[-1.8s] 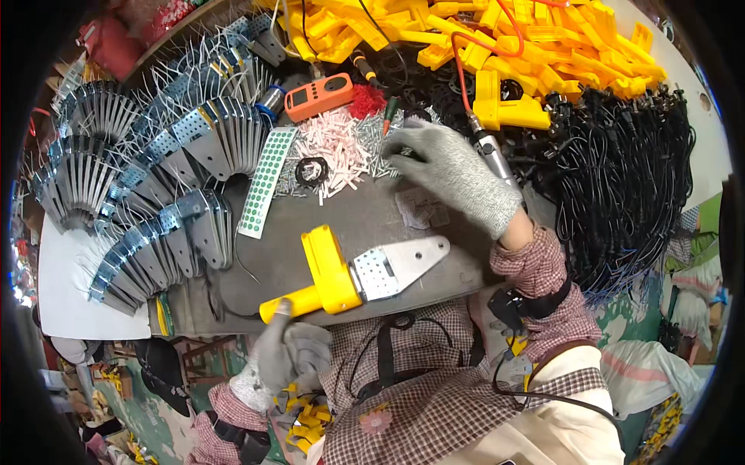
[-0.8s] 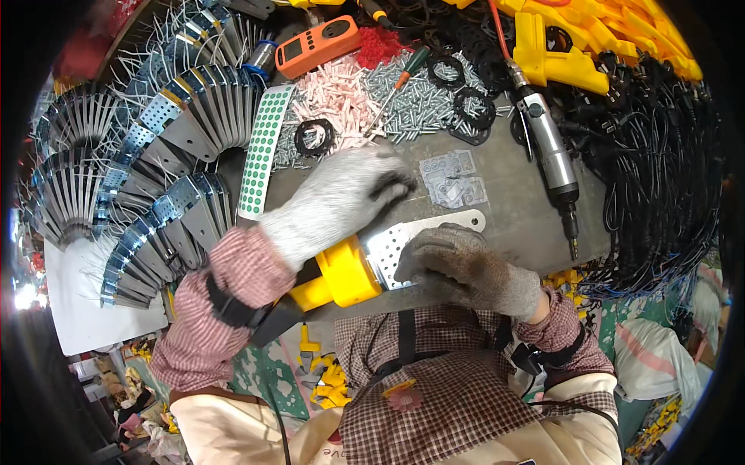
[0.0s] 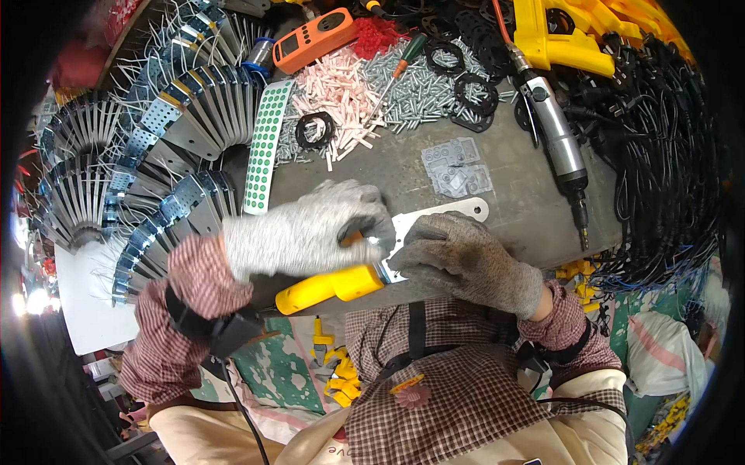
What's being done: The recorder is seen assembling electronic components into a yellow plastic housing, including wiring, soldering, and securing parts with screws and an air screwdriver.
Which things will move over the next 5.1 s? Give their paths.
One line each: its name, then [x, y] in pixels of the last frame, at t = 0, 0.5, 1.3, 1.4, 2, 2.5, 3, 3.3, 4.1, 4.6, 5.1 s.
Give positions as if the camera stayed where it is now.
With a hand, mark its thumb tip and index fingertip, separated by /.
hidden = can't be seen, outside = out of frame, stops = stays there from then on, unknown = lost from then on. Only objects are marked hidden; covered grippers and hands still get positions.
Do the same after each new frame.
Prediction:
yellow pipe welder with metal plate and cord: [378, 267] [379, 252] [375, 250] [378, 245] [367, 238] [367, 243] [365, 246] [369, 244] [366, 239] [366, 243] [346, 260]
silver air screwdriver: [558, 137] [558, 137] [558, 137] [550, 122] [468, 180] [460, 183] [453, 188] [448, 186] [443, 165] [422, 155] [523, 148]
left hand: [379, 262]/[383, 230] [388, 293]/[385, 235] [394, 278]/[370, 239] [394, 273]/[372, 235] [382, 266]/[358, 227] [376, 269]/[357, 230] [381, 269]/[359, 230] [390, 268]/[363, 230] [359, 246]/[356, 221] [379, 259]/[362, 204] [325, 327]/[307, 283]
right hand: [412, 280]/[400, 261] [403, 285]/[397, 268] [535, 174]/[546, 122] [560, 167]/[573, 116] [507, 138]/[494, 118] [500, 148]/[485, 123] [490, 156]/[472, 148] [487, 164]/[467, 129] [490, 130]/[469, 101] [460, 127]/[440, 114] [598, 129]/[553, 54]

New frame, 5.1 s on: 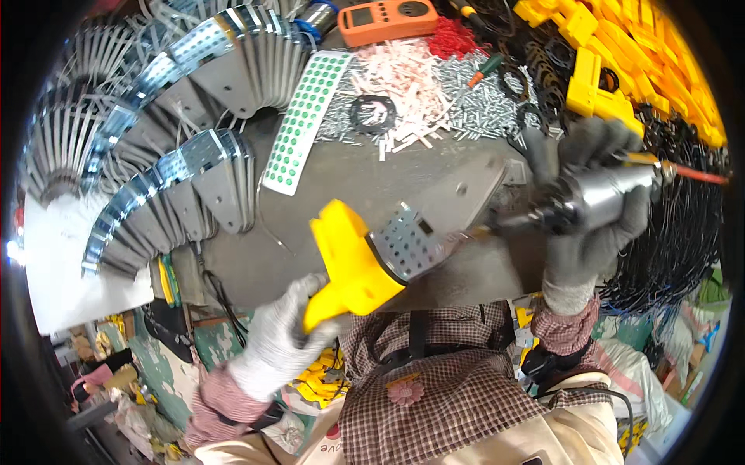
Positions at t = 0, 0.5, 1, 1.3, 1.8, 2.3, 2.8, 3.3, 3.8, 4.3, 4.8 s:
yellow pipe welder with metal plate and cord: [378, 258] [398, 270] [399, 272] [400, 270] [395, 267] [393, 266] [479, 283] [424, 273] [344, 258] stops
silver air screwdriver: [600, 195] [518, 208] [519, 209] [521, 211] [529, 236] [526, 236] [603, 161] [588, 158] stops
sheet of green dot stickers: [304, 121] [304, 121] [304, 121] [304, 121] [304, 121] [304, 121] [304, 121] [304, 121] [304, 121] [308, 97] [304, 89]
left hand: [348, 328]/[329, 279] [348, 310]/[318, 280] [346, 315]/[320, 279] [338, 312]/[321, 274] [347, 303]/[319, 281] [345, 305]/[319, 279] [422, 329]/[434, 280] [328, 276]/[355, 262] [484, 119]/[455, 108] [309, 146]/[290, 135] [323, 85]/[307, 49]
right hand: [648, 196]/[631, 129] [544, 185]/[531, 156] [543, 186]/[528, 158] [545, 191]/[532, 160] [562, 217]/[547, 180] [550, 212]/[532, 188] [629, 151]/[648, 118] [175, 306]/[155, 301] [417, 7]/[409, 6] [322, 40]/[326, 29] [328, 83]/outside

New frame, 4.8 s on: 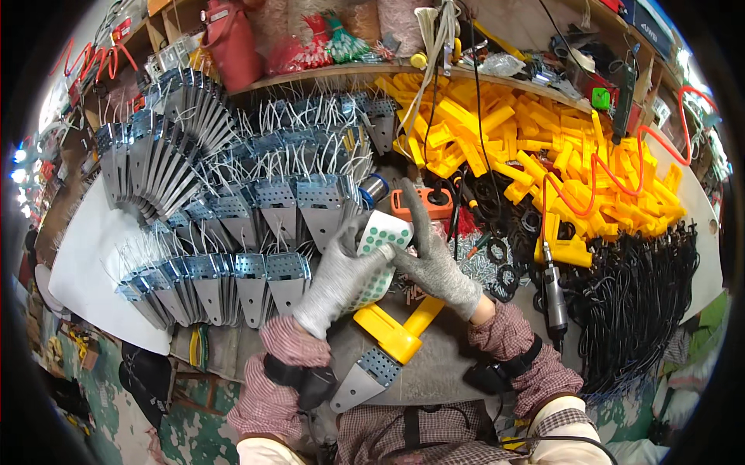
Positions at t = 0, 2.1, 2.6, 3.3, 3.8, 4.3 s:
yellow pipe welder with metal plate and cord: [390, 349] [390, 349] [343, 369] hidden hidden hidden
sheet of green dot stickers: [378, 250] [366, 292] stops
metal heating plate with perforated guard: [287, 282] [287, 282] [287, 282] [287, 282] [275, 278] [452, 359]
black gasket ring: hidden hidden hidden hidden [454, 434] [495, 316]
left hand: [390, 250]/[378, 221] [403, 402]/[390, 352] [363, 381]/[350, 353] outside [278, 254]/[282, 239] [434, 379]/[435, 332]
right hand: [390, 249]/[410, 183] [439, 200]/[432, 196] [404, 345]/[388, 315] [443, 413]/[439, 401] [462, 427]/[451, 416] [496, 333]/[499, 321]

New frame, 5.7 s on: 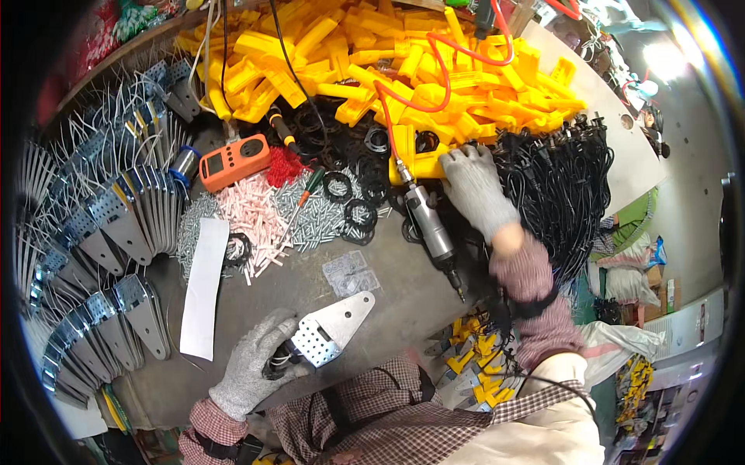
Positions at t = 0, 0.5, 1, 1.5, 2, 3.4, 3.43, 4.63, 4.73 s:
metal heating plate with perforated guard: [332, 328] [338, 327] [333, 327] [328, 328] [326, 329] [351, 308] [350, 308] [326, 324] [326, 323]
yellow plastic housing: [419, 159] [519, 117] [271, 363] [274, 368] [262, 378] [277, 387] [278, 387] [284, 381] [284, 380]
black gasket ring: [283, 356] [296, 354] [296, 345] [286, 346] hidden [284, 351] [285, 351] hidden hidden
left hand: [310, 379]/[296, 325] [313, 379]/[282, 313] [256, 374]/[249, 322] [304, 405]/[274, 331] [293, 416]/[283, 346] [312, 425]/[303, 359] [312, 426]/[303, 361] [309, 414]/[299, 353] [310, 414]/[300, 354]
right hand: [444, 185]/[438, 171] [503, 137]/[509, 125] [353, 333]/[332, 299] [325, 225]/[324, 209] [334, 271]/[326, 259] [296, 350]/[286, 339] [296, 350]/[288, 339] [296, 252]/[288, 247] [291, 247]/[282, 242]

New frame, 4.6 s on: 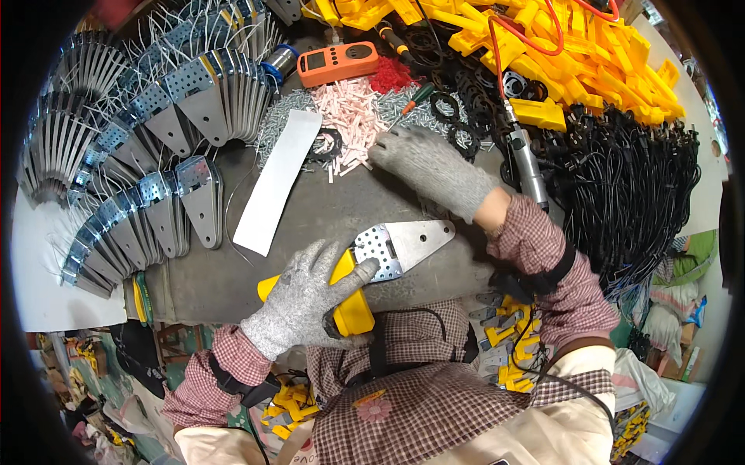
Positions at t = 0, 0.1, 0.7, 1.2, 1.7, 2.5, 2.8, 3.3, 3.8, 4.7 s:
silver air screwdriver: [527, 169] [527, 169] [527, 169] [527, 169] [540, 146] [469, 204] [471, 206] [472, 204] [476, 204] [498, 152]
metal heating plate with perforated guard: [402, 246] [403, 245] [384, 238] [401, 234] [403, 243] [396, 248] [398, 250] [401, 250] [399, 248] [389, 247]
left hand: [355, 338]/[370, 267] [357, 338]/[370, 267] [362, 344]/[365, 252] [367, 342]/[375, 271] [375, 341]/[383, 268] [376, 342]/[384, 273] [376, 342]/[385, 273] [372, 344]/[386, 276] stops
right hand: [394, 161]/[386, 154] [390, 155]/[381, 148] [391, 280]/[382, 269] [383, 295]/[374, 273] [538, 169]/[556, 135] [494, 179]/[487, 162] [497, 180]/[489, 161] [496, 180]/[490, 162] [502, 180]/[496, 165] [407, 232]/[407, 209]

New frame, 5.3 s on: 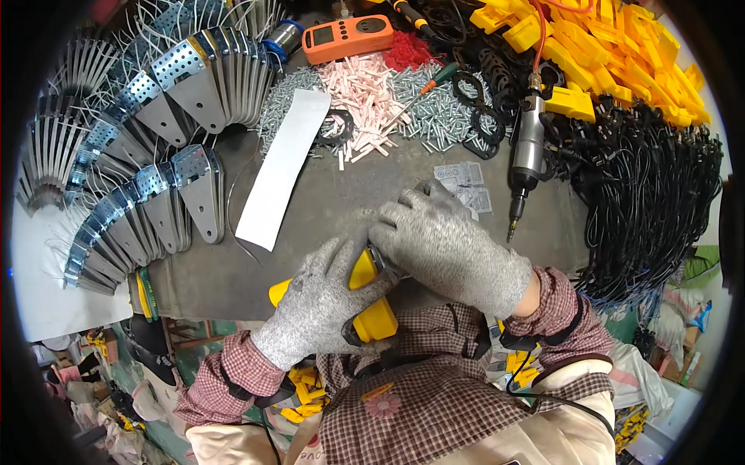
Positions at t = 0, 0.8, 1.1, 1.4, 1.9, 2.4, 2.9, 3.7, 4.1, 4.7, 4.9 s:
silver air screwdriver: [527, 145] [534, 138] [545, 147] [499, 191] [488, 194] [483, 191] [508, 211] [500, 208] [547, 189] [574, 130] [574, 130]
sheet of green dot stickers: [282, 169] [282, 169] [282, 169] [282, 169] [282, 169] [282, 169] [282, 169] [282, 169] [282, 169] [295, 139] [279, 138]
metal heating plate with perforated guard: [414, 236] [425, 228] [420, 227] [415, 234] [414, 238] [414, 239] [417, 227] [418, 229] [444, 218] [360, 233] [337, 224]
yellow plastic housing: [365, 298] [367, 286] [363, 287] [363, 290] [362, 293] [363, 294] [367, 292] [369, 295] [375, 294] [429, 253] [407, 224]
black gasket ring: [376, 258] hidden hidden hidden hidden hidden hidden hidden hidden [398, 233] [371, 212]
left hand: [384, 338]/[394, 274] [377, 329]/[397, 256] [375, 333]/[394, 258] [376, 334]/[391, 263] [379, 334]/[391, 267] [378, 338]/[395, 268] [388, 330]/[387, 240] [384, 335]/[379, 247] [432, 258]/[404, 213] [361, 158]/[344, 141] [323, 168]/[314, 156]
right hand: [399, 263]/[379, 234] [519, 161]/[552, 127] [548, 159]/[530, 125] [515, 171]/[511, 153] [507, 172]/[506, 150] [507, 169]/[503, 147] [528, 190]/[522, 167] [517, 187]/[508, 168] [566, 150]/[547, 131] [445, 284]/[429, 258] [426, 257]/[415, 236]

